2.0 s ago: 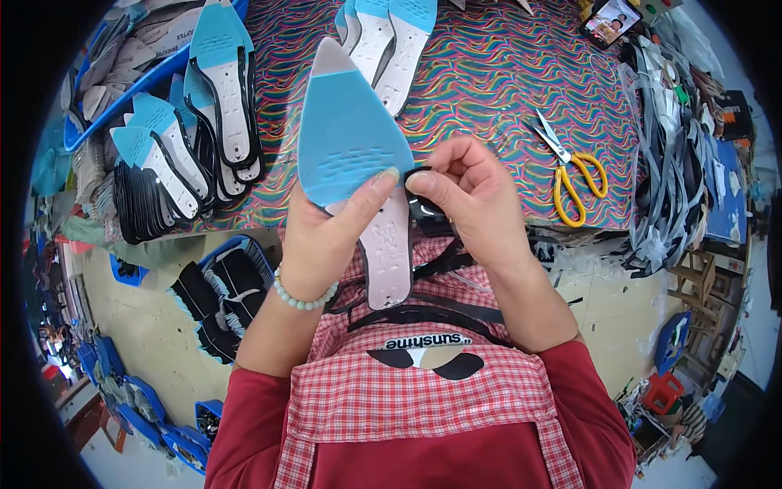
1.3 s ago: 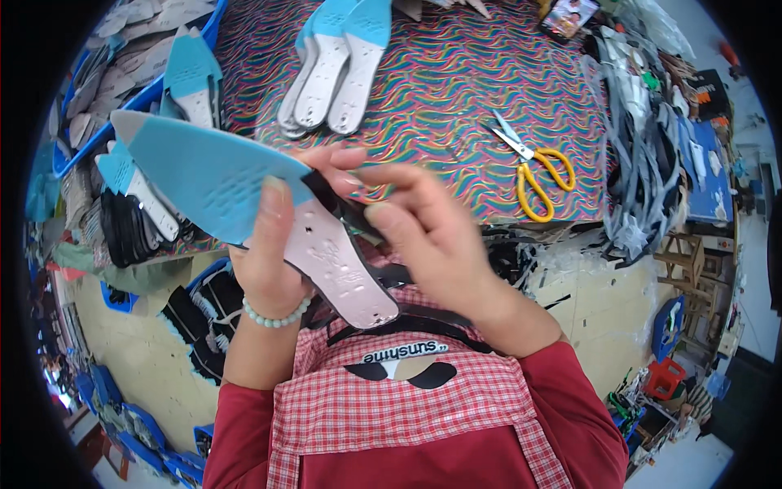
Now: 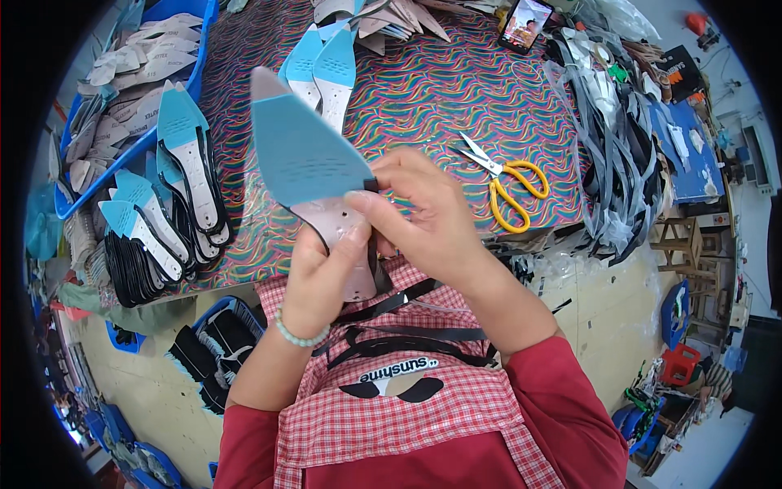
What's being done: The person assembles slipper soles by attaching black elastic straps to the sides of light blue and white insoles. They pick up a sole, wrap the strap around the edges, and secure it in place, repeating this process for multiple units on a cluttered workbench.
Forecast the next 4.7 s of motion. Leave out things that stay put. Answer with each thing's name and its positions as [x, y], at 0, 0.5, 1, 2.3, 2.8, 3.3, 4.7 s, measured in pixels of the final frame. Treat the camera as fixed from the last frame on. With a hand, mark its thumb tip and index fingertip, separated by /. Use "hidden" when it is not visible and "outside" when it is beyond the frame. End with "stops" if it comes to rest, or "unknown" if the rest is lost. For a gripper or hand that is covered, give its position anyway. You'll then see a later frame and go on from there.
blue and white insole: [326, 193] [229, 213] [224, 223] [324, 264] [340, 240] [337, 237] [274, 246]
long black strap: [380, 263] [372, 239] [355, 236] [379, 223] [409, 237] [395, 252] [355, 263]
left hand: [353, 220]/[371, 205] [277, 187]/[309, 204] [262, 197]/[303, 213] [331, 262]/[339, 245] [342, 217]/[358, 190] [330, 174]/[358, 176] [280, 260]/[307, 255]
right hand: [360, 208]/[360, 186] [397, 207]/[391, 171] [359, 229]/[346, 181] [398, 232]/[395, 184] [361, 238]/[373, 223] [375, 253]/[384, 241] [415, 232]/[415, 201]

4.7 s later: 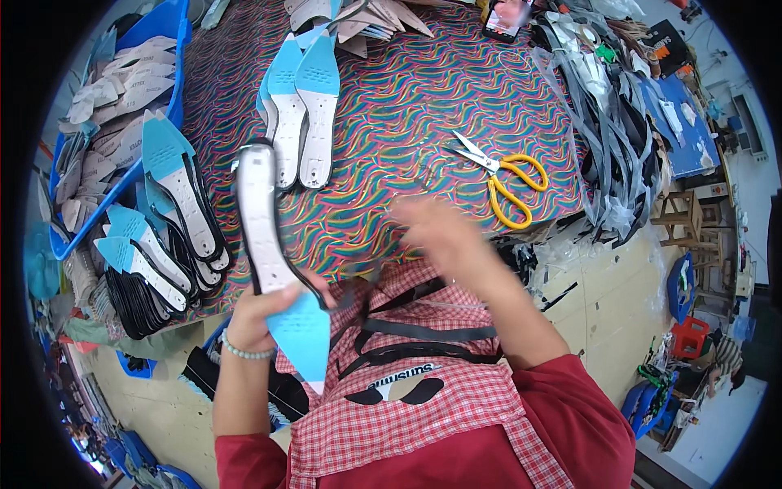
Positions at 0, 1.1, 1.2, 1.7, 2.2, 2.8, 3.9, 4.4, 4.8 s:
blue and white insole: [276, 271] [196, 202] [272, 193] [335, 195] [334, 225] [229, 269] [226, 202] [226, 202] [199, 180]
long black strap: [360, 281] [323, 256] [327, 164] [403, 169] [427, 172] [427, 172] [695, 293] [640, 307] [556, 339]
yellow-handled scissors: [499, 172] [440, 247] [442, 256] [453, 241] [507, 184] stops
left hand: [283, 284]/[311, 274] [182, 185]/[211, 162] [263, 173]/[301, 158] [340, 175]/[373, 170] [367, 235]/[359, 192] [205, 344]/[211, 342] [616, 329]/[633, 276] [518, 310]/[518, 299] [290, 210]/[258, 178]
right hand: [418, 239]/[414, 208] [425, 299]/[426, 209] [426, 302]/[424, 213] [443, 268]/[448, 200] [404, 239]/[402, 232] [470, 181]/[473, 173] [766, 230]/[750, 190] unknown

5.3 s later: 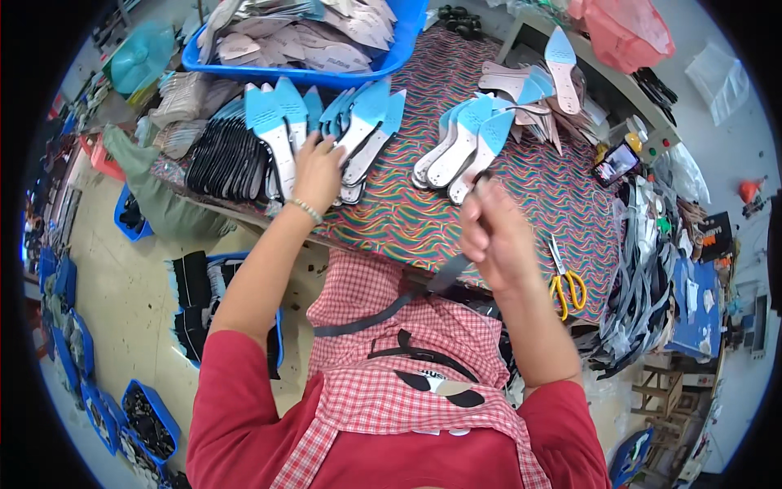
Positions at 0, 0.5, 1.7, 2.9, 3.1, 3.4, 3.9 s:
blue and white insole: [362, 125] [390, 129] stops
blue and white insole: [485, 152] [485, 152] [485, 152] [531, 204] [557, 249] [439, 209] [452, 232]
long black strap: [446, 276] [496, 283] [485, 242] [508, 245] [529, 270] [544, 270] [486, 257]
left hand: [335, 160]/[344, 145] [452, 292]/[509, 285] [460, 186]/[473, 159] [436, 191]/[455, 180] [467, 229]/[478, 205] [455, 208]/[466, 213] [462, 237]/[463, 222]
right hand: [493, 188]/[475, 181] [499, 257]/[488, 257] [499, 199]/[489, 198] [545, 209]/[544, 198] [559, 255]/[559, 241] [543, 257]/[540, 244] [480, 245]/[483, 239]

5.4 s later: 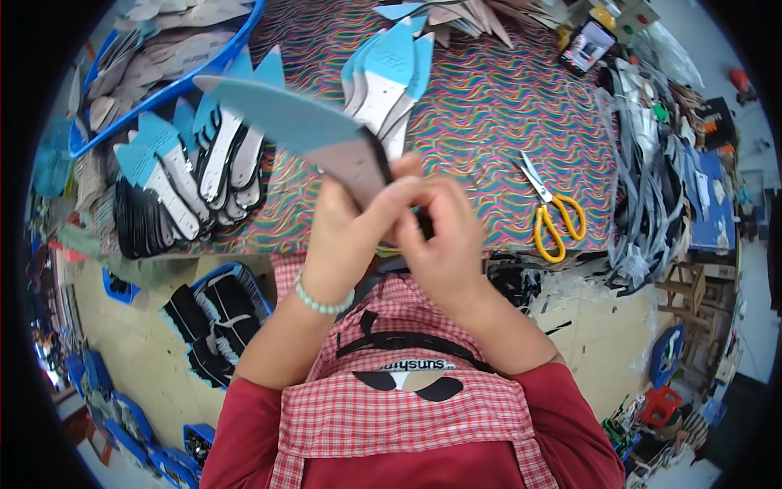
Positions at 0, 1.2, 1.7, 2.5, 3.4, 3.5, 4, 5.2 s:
blue and white insole: [328, 144] [247, 191] [409, 238] [357, 241] [364, 241] [355, 241] [352, 241] [356, 166]
long black strap: [422, 222] [381, 225] [460, 278] [431, 255] [414, 254] [393, 252] [400, 234] [449, 144]
left hand: [385, 174]/[358, 132] [245, 160]/[276, 170] [376, 248]/[372, 213] [346, 218]/[369, 179] [380, 232]/[396, 225] [354, 222]/[372, 220] [405, 248]/[407, 230] [362, 154]/[391, 150]
right hand: [391, 211]/[406, 201] [378, 264]/[394, 213] [459, 254]/[468, 215] [399, 249]/[404, 231] [401, 251]/[407, 243] [415, 247]/[410, 245] [403, 248]/[407, 241] [559, 227]/[570, 203]

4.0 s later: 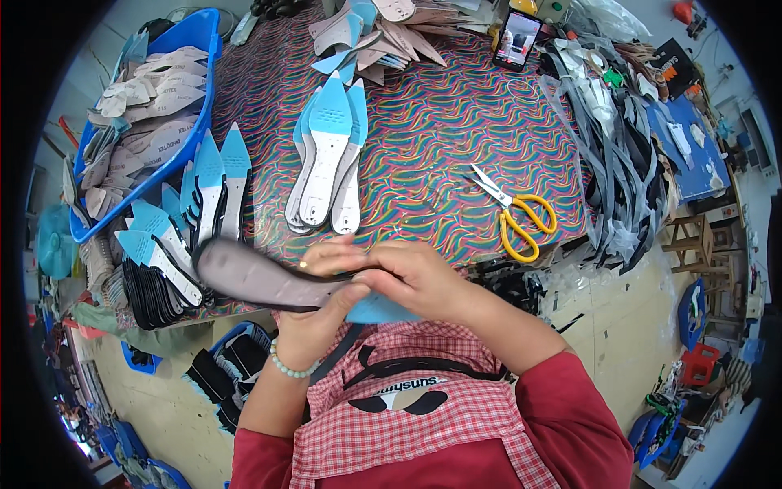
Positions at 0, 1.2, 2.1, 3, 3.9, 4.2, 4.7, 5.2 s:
blue and white insole: [312, 287] [311, 222] [329, 220] [216, 272] [201, 178] stops
blue and white insole: [325, 145] [325, 145] [325, 145] [325, 145] [325, 145] [323, 138] [228, 206] [315, 274]
long black strap: [367, 271] [396, 179] [388, 180] [388, 180] [397, 265] [390, 264] [379, 245] [380, 289]
left hand: [362, 283]/[360, 268] [313, 211]/[340, 200] [344, 227]/[371, 222] [206, 346]/[210, 329] [341, 201]/[317, 166] [321, 195]/[303, 162] [233, 255]/[258, 210] [326, 269]/[330, 244]
right hand: [363, 284]/[370, 276] [528, 225]/[535, 199] [513, 221]/[515, 194] [416, 245]/[420, 232] [377, 164]/[371, 160] [352, 165]/[350, 159] [364, 201]/[354, 196] [371, 272]/[363, 264]

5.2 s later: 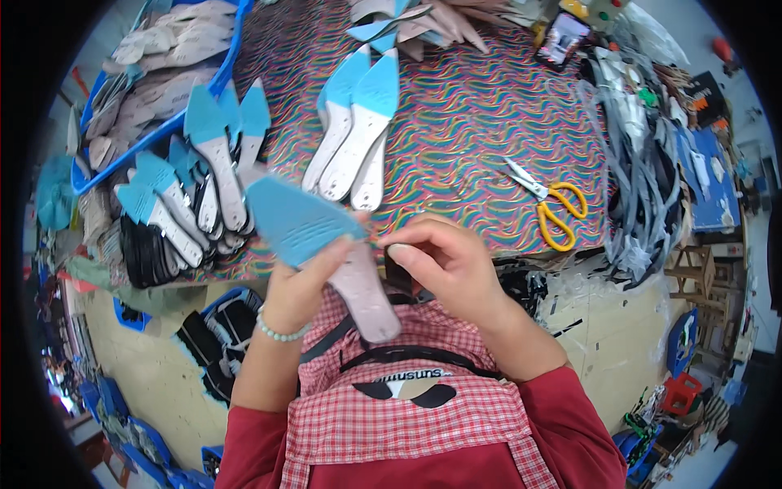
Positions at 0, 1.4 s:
blue and white insole: [332, 251] [287, 246]
long black strap: [401, 275] [378, 266]
left hand: [344, 246]/[350, 219] [306, 218]/[339, 186]
right hand: [394, 255]/[386, 246] [381, 271]/[380, 270]

